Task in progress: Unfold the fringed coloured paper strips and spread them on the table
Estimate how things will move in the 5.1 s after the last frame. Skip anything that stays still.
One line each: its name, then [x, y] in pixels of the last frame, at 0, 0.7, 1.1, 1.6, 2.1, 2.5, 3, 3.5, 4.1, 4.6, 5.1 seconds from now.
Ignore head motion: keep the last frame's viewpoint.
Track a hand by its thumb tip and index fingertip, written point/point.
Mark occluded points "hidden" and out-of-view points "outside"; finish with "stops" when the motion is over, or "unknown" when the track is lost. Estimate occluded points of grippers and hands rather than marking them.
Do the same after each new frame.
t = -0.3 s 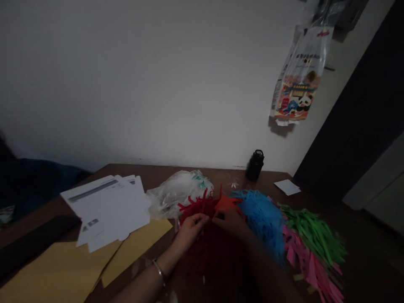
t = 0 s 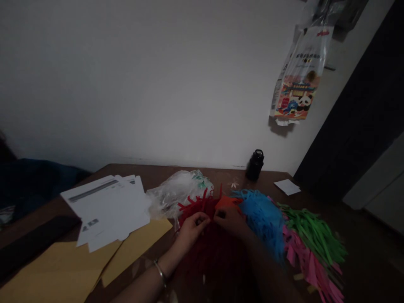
red fringed paper sheet: [208, 239] [209, 238] [210, 237] [211, 238] [211, 239] [211, 239] [209, 242] [217, 249] stops
left hand: [211, 220]/[209, 223] [208, 220]/[208, 222] [208, 218]/[209, 221] [216, 220]/[214, 225] [215, 220]/[213, 227] [214, 222]/[213, 226] [217, 225]/[214, 234] [227, 239]/[226, 247] [226, 239]/[223, 248] [229, 238]/[228, 246] [228, 240]/[226, 246]

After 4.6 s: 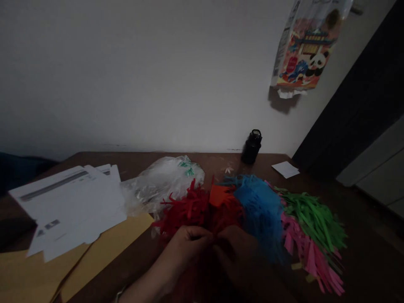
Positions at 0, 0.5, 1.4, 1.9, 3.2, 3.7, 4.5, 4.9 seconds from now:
red fringed paper sheet: [206, 251] [206, 251] [208, 252] [208, 252] [210, 241] [205, 249] [213, 248] [218, 250]
left hand: [217, 239]/[217, 247] [216, 241]/[215, 246] [216, 241]/[214, 245] [217, 242]/[214, 245] [225, 257]/[223, 263] [214, 228]/[206, 235] [216, 233]/[209, 236] [220, 239]/[219, 222]
right hand: [219, 246]/[217, 246] [221, 245]/[216, 247] [222, 242]/[219, 247] [221, 240]/[219, 245] [223, 235]/[224, 236] [212, 259]/[217, 258] [228, 225]/[236, 238] [235, 228]/[243, 241]

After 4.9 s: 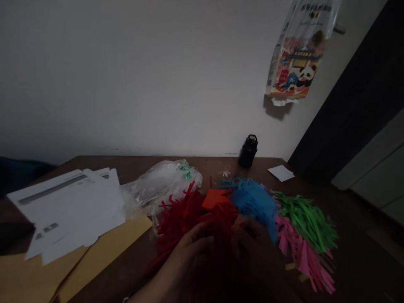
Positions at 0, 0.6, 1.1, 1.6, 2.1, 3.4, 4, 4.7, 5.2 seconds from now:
red fringed paper sheet: [214, 249] [213, 248] [204, 244] [196, 244] [202, 250] [209, 247] [211, 247] [205, 249] [206, 250]
left hand: [216, 240]/[215, 223] [207, 235]/[203, 232] [191, 218]/[197, 218] [195, 214]/[194, 215] [210, 231]/[212, 234] [198, 229]/[202, 227] [202, 231]/[207, 234] [203, 227]/[207, 234] [203, 226]/[207, 234]
right hand: [231, 228]/[238, 240] [237, 246]/[243, 255] [222, 238]/[220, 240] [201, 254]/[203, 246] [209, 232]/[204, 234] [221, 221]/[219, 226] [218, 224]/[218, 226] [211, 245]/[217, 247] [215, 233]/[216, 246]

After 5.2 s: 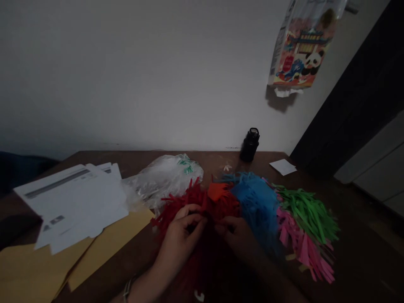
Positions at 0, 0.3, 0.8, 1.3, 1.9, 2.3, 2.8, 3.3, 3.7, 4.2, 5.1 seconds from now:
left hand: [204, 218]/[207, 227] [204, 219]/[208, 226] [204, 220]/[208, 228] [203, 221]/[207, 228] [211, 229]/[209, 246] [208, 235]/[209, 244] [207, 234]/[207, 243] [206, 236]/[205, 245] [206, 237]/[203, 246] [208, 237]/[207, 248] [203, 239]/[210, 241]
right hand: [216, 226]/[217, 237] [215, 227]/[215, 240] [213, 237]/[214, 239] [209, 236]/[214, 241] [214, 230]/[214, 232] [213, 235]/[213, 234] [213, 237]/[211, 234] [212, 239]/[210, 237] [213, 241]/[210, 238] [214, 240]/[211, 237] [215, 238]/[210, 232]

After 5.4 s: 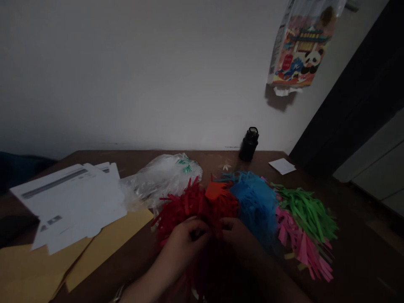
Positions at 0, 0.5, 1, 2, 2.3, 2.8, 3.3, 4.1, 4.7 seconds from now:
red fringed paper sheet: [211, 244] [211, 246] [209, 247] [212, 241] [213, 240] [214, 252] [201, 256] [202, 197] [247, 113]
left hand: [209, 234]/[211, 240] [207, 237]/[210, 241] [205, 237]/[208, 241] [199, 239]/[202, 241] [194, 237]/[197, 242] [198, 228]/[209, 220] [202, 225]/[209, 224] [175, 203]/[181, 194] [175, 205]/[181, 190]
right hand: [214, 240]/[210, 236] [219, 241]/[215, 239] [215, 245]/[214, 235] [226, 213]/[230, 224] [236, 209]/[231, 214] [235, 213]/[225, 221] [214, 232]/[207, 215] [223, 142]/[219, 146] [354, 25]/[319, 42]

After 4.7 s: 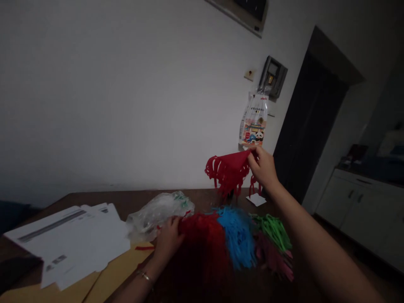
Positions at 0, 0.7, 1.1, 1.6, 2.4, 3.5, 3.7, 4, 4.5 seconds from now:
red fringed paper sheet: [229, 170] [208, 296] outside outside outside outside outside outside outside
left hand: [179, 232]/[184, 219] [179, 263]/[198, 265] outside outside/[161, 298] outside outside outside outside outside
right hand: [249, 154]/[245, 154] [242, 253]/[230, 250] [227, 286]/[216, 279] outside/[244, 295] outside outside outside outside outside

